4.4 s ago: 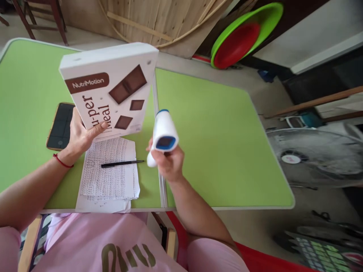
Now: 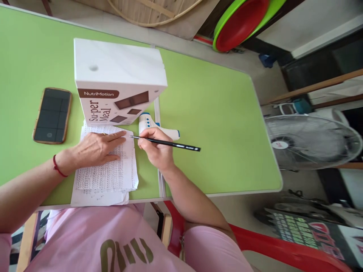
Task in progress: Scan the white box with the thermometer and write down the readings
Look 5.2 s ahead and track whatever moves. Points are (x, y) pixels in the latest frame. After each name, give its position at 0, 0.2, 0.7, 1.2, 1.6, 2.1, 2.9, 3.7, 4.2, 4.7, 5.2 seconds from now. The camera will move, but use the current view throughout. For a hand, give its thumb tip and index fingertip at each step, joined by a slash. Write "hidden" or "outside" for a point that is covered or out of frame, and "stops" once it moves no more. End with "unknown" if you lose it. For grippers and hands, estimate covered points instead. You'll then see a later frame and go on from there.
black pen: (166, 143) (161, 144) (156, 145) (152, 144) (148, 144) (148, 145) (149, 144) stops
left hand: (117, 153)/(123, 140) (113, 157)/(118, 142) (115, 158)/(120, 145) (115, 159)/(116, 143) (117, 161)/(113, 148) (117, 161)/(114, 148) stops
right hand: (140, 139)/(141, 139) (136, 140)/(137, 138) (135, 137)/(137, 137) (133, 137)/(135, 138) (131, 137)/(132, 140) (131, 138)/(131, 140) (132, 137)/(132, 139) stops

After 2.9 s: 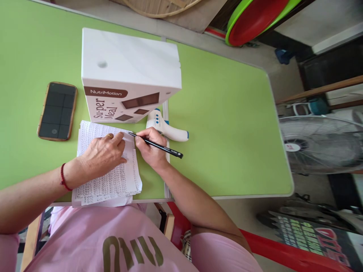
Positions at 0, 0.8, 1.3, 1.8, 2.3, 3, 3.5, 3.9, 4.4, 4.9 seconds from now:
white NutriMotion box: (128, 79) (128, 79) (128, 79) (128, 79) (128, 79) (128, 79) (125, 79) (126, 80) (121, 53) (135, 91)
white and blue infrared thermometer: (165, 128) (165, 128) (165, 128) (165, 128) (165, 128) (165, 128) (165, 128) (159, 125) (179, 115) (145, 147)
black pen: (156, 145) (156, 145) (160, 145) (160, 145) (159, 145) (136, 161) (104, 164) (107, 154) stops
left hand: (120, 159)/(117, 148) (120, 158)/(117, 147) (120, 157)/(117, 147) (119, 157)/(117, 147) (120, 157)/(117, 148) (115, 129)/(104, 116) (113, 119)/(100, 95) (113, 116)/(101, 92) (110, 112)/(86, 81) (121, 126)/(109, 108)
right hand: (137, 136)/(138, 138) (137, 137)/(139, 139) (140, 136)/(141, 138) (140, 136)/(141, 140) (139, 136)/(140, 138) (140, 144)/(135, 141) (120, 159)/(115, 159) (157, 136)/(163, 115) (160, 134)/(172, 119) (136, 162)/(137, 158)

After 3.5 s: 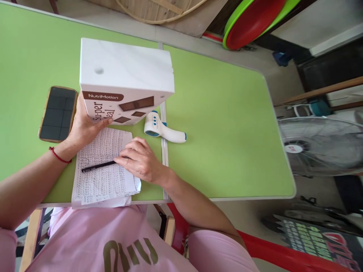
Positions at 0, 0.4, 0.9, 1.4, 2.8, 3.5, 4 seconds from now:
white NutriMotion box: (124, 83) (125, 83) (119, 59) (134, 95) stops
white and blue infrared thermometer: (162, 129) (158, 127) (176, 117) (142, 148) stops
black pen: (103, 165) (106, 156) stops
left hand: (112, 121)/(100, 98) (113, 118)/(100, 96) (109, 114)/(86, 86) (120, 128)/(109, 110) (121, 130)/(109, 110) stops
right hand: (119, 160)/(115, 160) (156, 138)/(162, 117) (158, 135)/(170, 121) (135, 163)/(136, 159) (133, 162)/(137, 164) (133, 162)/(138, 164) (131, 163)/(134, 163)

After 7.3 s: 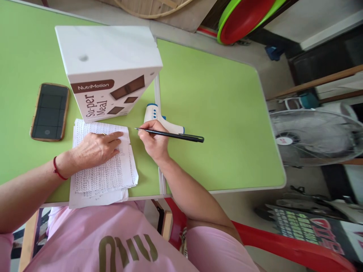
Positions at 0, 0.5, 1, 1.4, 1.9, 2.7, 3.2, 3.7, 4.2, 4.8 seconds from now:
black pen: (170, 134) (157, 140) (153, 140) (150, 140) (149, 140) (150, 139) (151, 139) stops
right hand: (140, 131)/(142, 131) (132, 133)/(134, 134) (130, 133)/(131, 135) (128, 133)/(129, 134) (128, 133)/(128, 135) (128, 133)/(130, 135) (129, 133)/(130, 134) (129, 133)/(131, 134) (130, 133)/(131, 135) (132, 132)/(134, 134)

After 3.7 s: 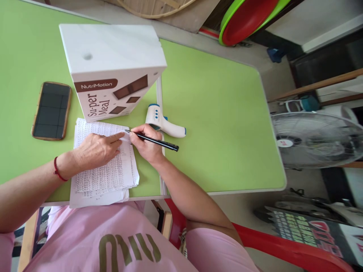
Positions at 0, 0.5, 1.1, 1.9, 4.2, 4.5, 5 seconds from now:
white NutriMotion box: (113, 73) (113, 73) (113, 73) (113, 73) (115, 77) (120, 95) (121, 95)
white and blue infrared thermometer: (163, 124) (163, 124) (163, 124) (163, 124) (154, 123) (155, 125) (156, 136)
black pen: (153, 140) (152, 140) (155, 140) (156, 140) (106, 164) stops
left hand: (117, 145)/(116, 145) (118, 146)/(115, 145) (118, 146)/(116, 145) (117, 146)/(116, 144) (108, 123)/(92, 98) (107, 129)/(95, 105) (108, 128)/(103, 110)
right hand: (130, 133)/(132, 134) (131, 133)/(132, 135) (133, 132)/(135, 134) (134, 132)/(136, 135) (155, 136)/(160, 119) (153, 136)/(157, 125) (141, 150)/(140, 140)

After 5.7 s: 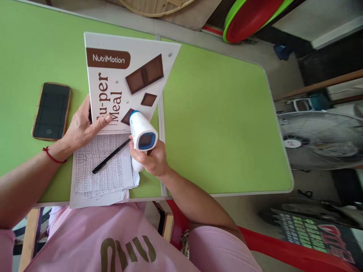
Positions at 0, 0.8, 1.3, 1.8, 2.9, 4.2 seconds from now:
white NutriMotion box: (127, 82) (127, 82) (126, 81) (127, 82) (124, 59) (119, 57)
white and blue infrared thermometer: (142, 136) (142, 137) (143, 136) (143, 136) (144, 122) (171, 115)
left hand: (114, 118)/(108, 102) (113, 118)/(108, 101) (114, 118)/(107, 100) (113, 119)/(107, 100) (107, 109)/(84, 78) (109, 116)/(89, 78)
right hand: (128, 151)/(134, 150) (128, 151)/(135, 153) (128, 150)/(134, 152) (127, 151)/(134, 152) (132, 136)/(136, 135) (132, 142)/(124, 132)

